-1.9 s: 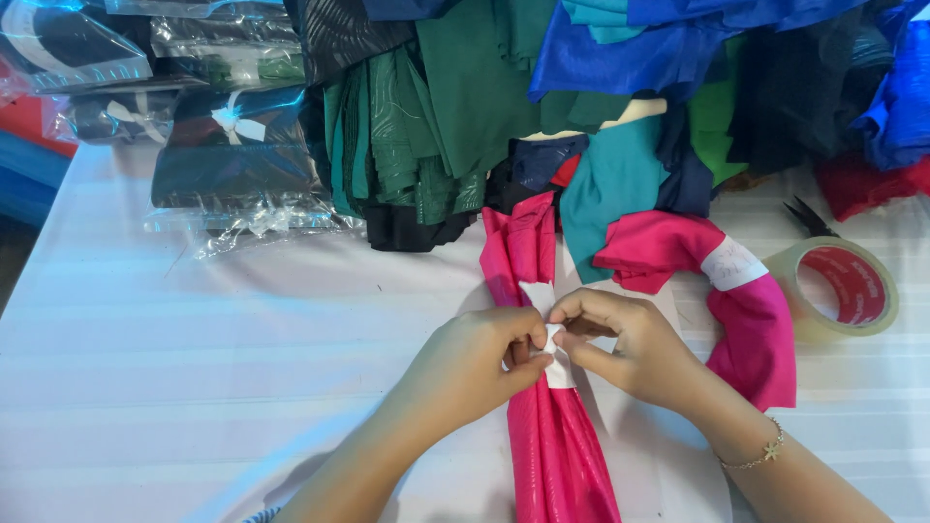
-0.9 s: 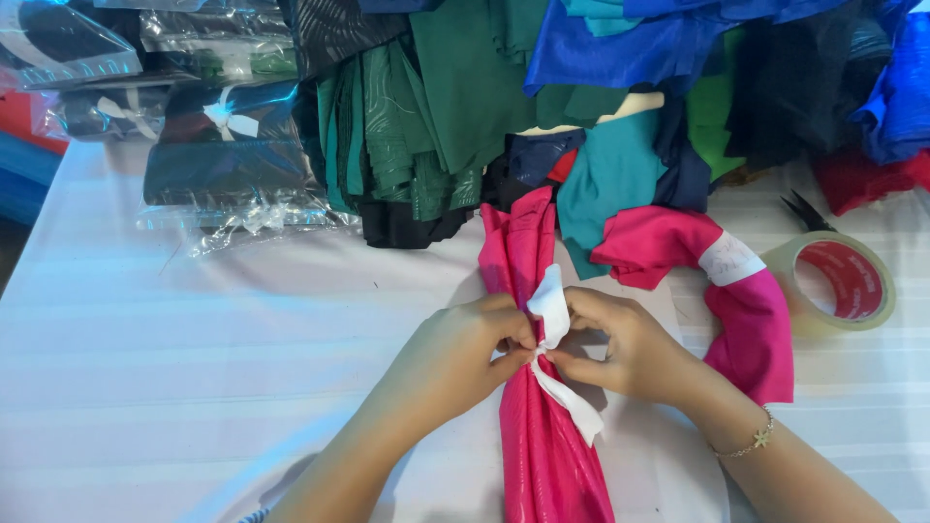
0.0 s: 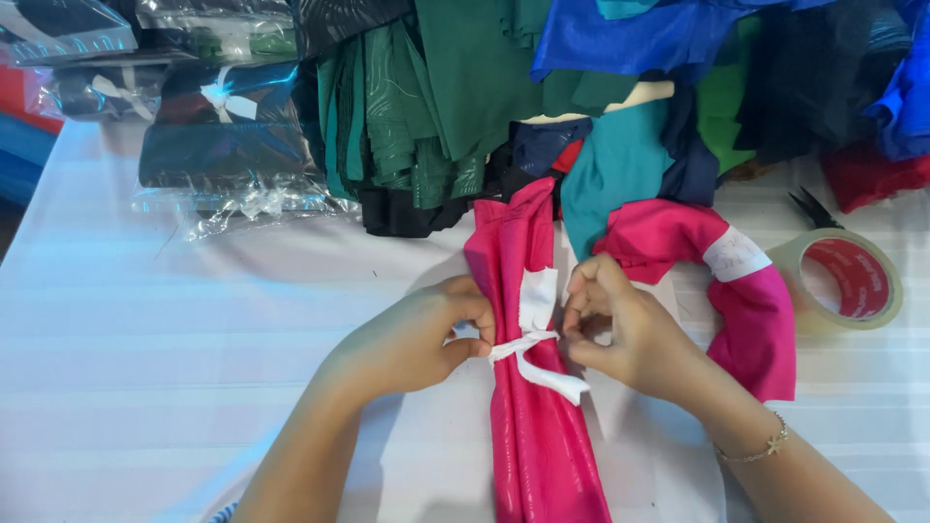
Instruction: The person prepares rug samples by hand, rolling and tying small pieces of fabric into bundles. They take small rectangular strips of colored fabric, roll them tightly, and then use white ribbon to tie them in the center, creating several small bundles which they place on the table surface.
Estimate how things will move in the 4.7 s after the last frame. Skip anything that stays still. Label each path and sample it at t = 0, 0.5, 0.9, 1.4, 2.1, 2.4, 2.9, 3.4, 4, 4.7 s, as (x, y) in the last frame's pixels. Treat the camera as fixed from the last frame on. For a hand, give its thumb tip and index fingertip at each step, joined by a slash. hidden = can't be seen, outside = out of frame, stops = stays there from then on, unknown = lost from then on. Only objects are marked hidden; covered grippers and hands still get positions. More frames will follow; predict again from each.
white ribbon: (526, 343) (519, 348) (471, 352) (414, 411) stops
left hand: (490, 343)/(487, 338) (463, 358)/(460, 352) (420, 324)/(437, 349) (489, 358)/(464, 334) (492, 314)/(513, 266) (494, 317)/(513, 267) (517, 307)/(528, 258) (516, 302)/(522, 247) (494, 279)/(485, 270) (503, 293)/(493, 285)
right hand: (562, 351)/(568, 298) (574, 339)/(570, 330) (620, 326)/(639, 357) (552, 354)/(569, 344) (549, 418)/(514, 322) (566, 454)/(522, 346) (531, 420)/(488, 386) (545, 394)/(544, 409) (546, 313)/(527, 280) (526, 367)/(547, 357)

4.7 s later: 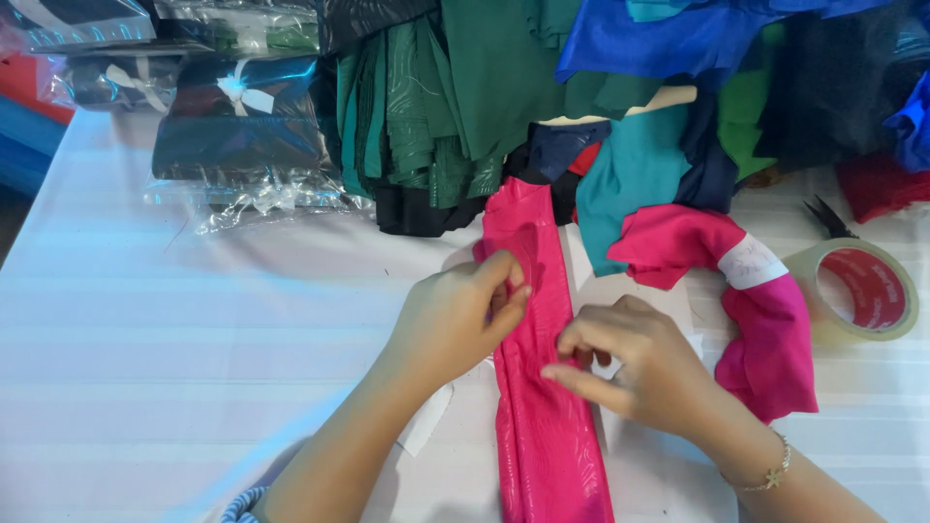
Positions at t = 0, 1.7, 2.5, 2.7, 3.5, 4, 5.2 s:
left hand: (520, 295)/(510, 287) (517, 301)/(511, 259) (496, 297)/(500, 266) (490, 289)/(494, 258) (513, 303)/(509, 242) (512, 284)/(508, 242) (512, 266)/(515, 253)
right hand: (544, 370)/(565, 361) (607, 508)/(578, 487) (563, 315)/(569, 307) (570, 311)/(573, 299) (558, 333)/(549, 266) (526, 421)/(507, 386) (560, 425)/(574, 425)

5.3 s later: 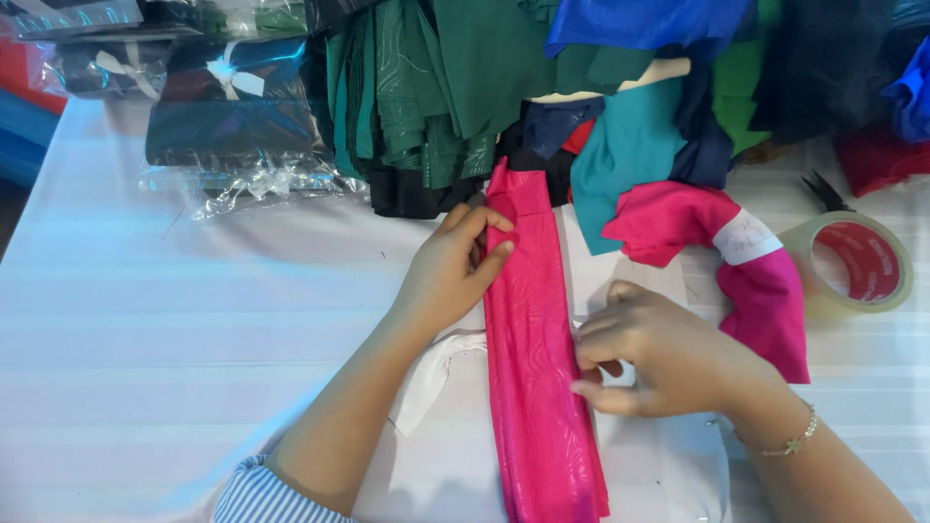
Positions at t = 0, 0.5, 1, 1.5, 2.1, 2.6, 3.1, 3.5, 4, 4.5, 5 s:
stack of shiny pink fabric strips: (532, 346) (535, 366) (535, 368) (527, 370) (534, 376) stops
white ribbon: (468, 340) (468, 340) (468, 340) (468, 340) (472, 345) (472, 329) (528, 321) (558, 321) (552, 318) (543, 316) (543, 313)
left hand: (506, 246)/(509, 233) (509, 255)/(513, 246) (511, 250)/(511, 237) (501, 242)/(498, 223) (468, 372)/(453, 345) (464, 324)/(476, 326) (509, 347)/(559, 310) (534, 340)/(559, 310) (541, 337)/(549, 314) (551, 356)/(538, 333) (547, 336)/(549, 320)
right hand: (573, 390)/(608, 386) (585, 446)/(635, 432) (584, 314)/(595, 293) (595, 377)/(593, 307) (612, 337)/(619, 322) (629, 325)/(612, 320) (577, 335)/(562, 324) (579, 314)/(570, 305) (550, 308)/(543, 296) (553, 296)/(542, 286) (553, 300)/(541, 293)

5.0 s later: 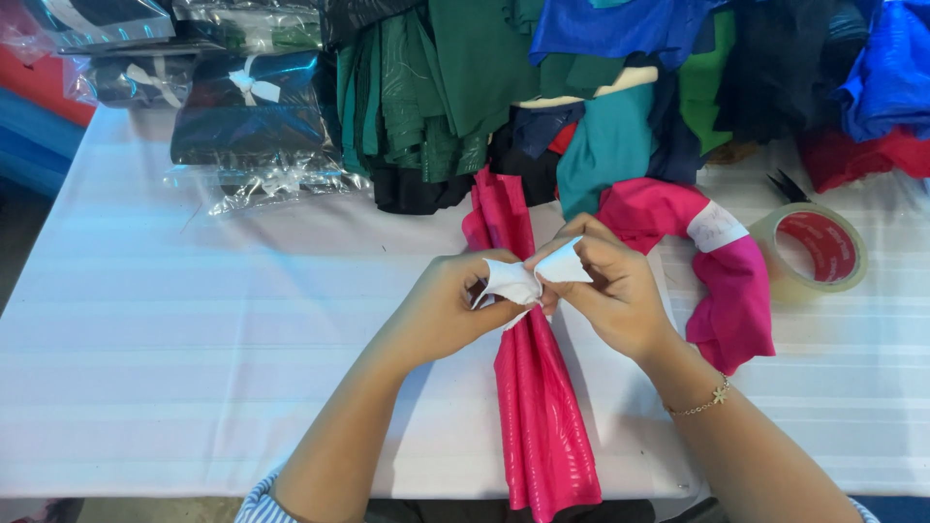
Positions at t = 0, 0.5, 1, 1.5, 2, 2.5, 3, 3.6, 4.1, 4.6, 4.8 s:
stack of shiny pink fabric strips: (527, 337) (537, 335) (532, 335) (528, 336) (533, 334) (531, 336) (534, 333) (540, 333) (540, 333) (546, 340) (548, 343)
white ribbon: (533, 286) (535, 281) (535, 292) (543, 293) (538, 284) (534, 307) (530, 298) (537, 312) (539, 316) (539, 325) (541, 328)
left hand: (536, 302)/(537, 288) (543, 303)/(531, 256) (531, 293)/(519, 286) (527, 296)/(526, 295) (535, 304)/(519, 323) (529, 284)/(528, 278) (508, 275)/(538, 279) (483, 289)/(470, 319) (524, 292)/(504, 326) (514, 301)/(492, 330) (516, 304)/(493, 332)
right hand: (541, 272)/(531, 267) (540, 272)/(534, 251) (541, 299)/(526, 267) (542, 251)/(533, 274) (545, 278)/(529, 252) (552, 312)/(536, 298) (566, 299)/(545, 305) (606, 303)/(598, 324) (564, 271)/(585, 318) (601, 299)/(629, 334) (603, 302)/(631, 335)

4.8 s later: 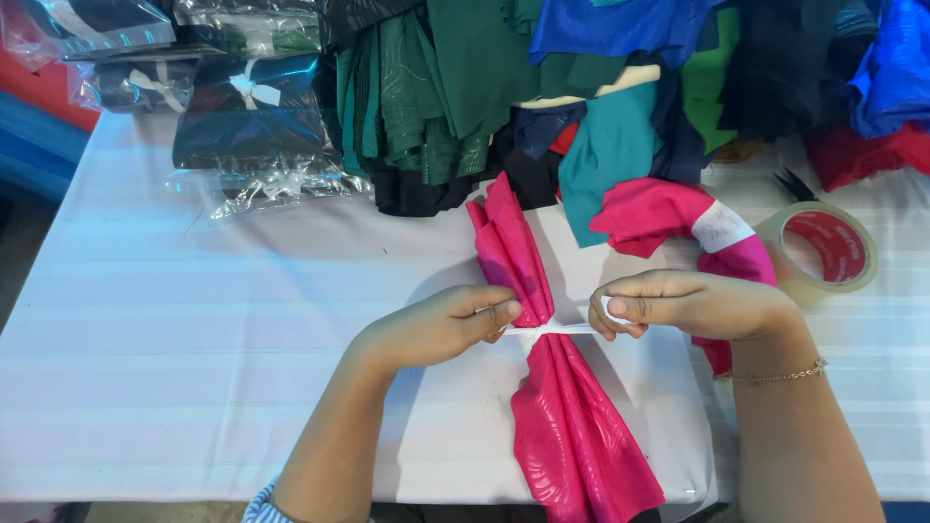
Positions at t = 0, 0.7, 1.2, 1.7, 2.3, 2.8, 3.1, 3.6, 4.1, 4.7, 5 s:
stack of shiny pink fabric strips: (551, 344) (551, 328) (551, 325) (555, 329) (551, 329) (555, 330) (554, 331) (550, 330) stops
white ribbon: (543, 330) (544, 310) (545, 305) (556, 303) (551, 295) (551, 288) (550, 292) (541, 300) (542, 289) stops
left hand: (519, 305)/(496, 333) (518, 300)/(516, 325) (535, 287)/(544, 267) (551, 302)/(557, 292) (547, 303)/(548, 293) (558, 317)/(557, 282) (552, 305)/(539, 298) (546, 300)/(531, 291) (547, 304)/(531, 297) (541, 301)/(532, 301) (538, 301)/(528, 298)
right hand: (607, 303)/(635, 336) (625, 273)/(631, 314) (588, 255)/(575, 278) (563, 259)/(551, 280) (577, 245)/(561, 270) (570, 262)/(551, 269) (575, 256)/(551, 244) (554, 312)/(542, 285) (555, 269)/(553, 281) (583, 255)/(566, 251) (548, 299)/(535, 266)

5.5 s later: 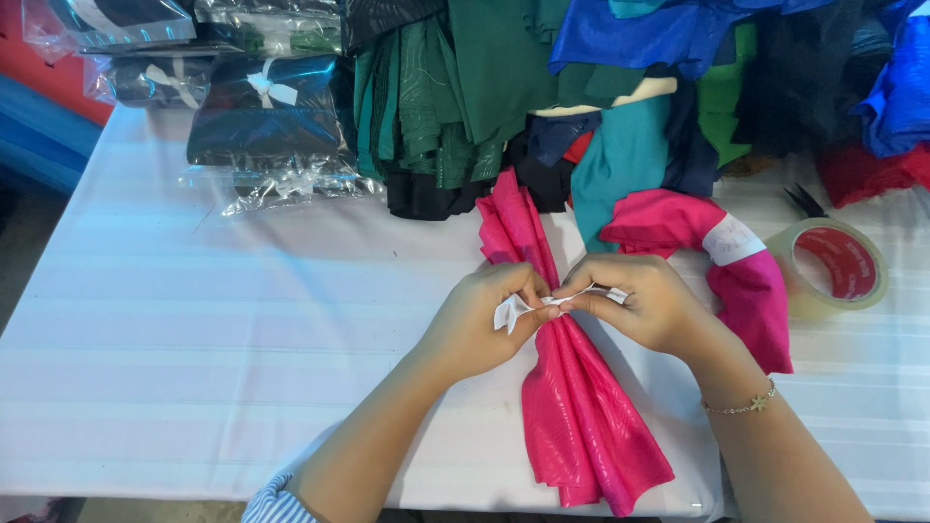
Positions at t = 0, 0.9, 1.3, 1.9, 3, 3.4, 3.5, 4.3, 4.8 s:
left hand: (550, 311)/(536, 309) (547, 297)/(537, 291) (553, 304)/(546, 291) (550, 299)/(549, 292) (546, 295)/(549, 285) (548, 293)/(553, 284) (547, 293)/(554, 282) (557, 306)/(567, 304) (544, 302)/(536, 291)
right hand: (563, 305)/(564, 300) (555, 300)/(557, 296) (557, 296)/(555, 288) (557, 288)/(553, 282) (555, 296)/(546, 279) (558, 293)/(553, 281) (560, 291)/(555, 280) (565, 284)/(551, 286) (555, 307)/(548, 294)

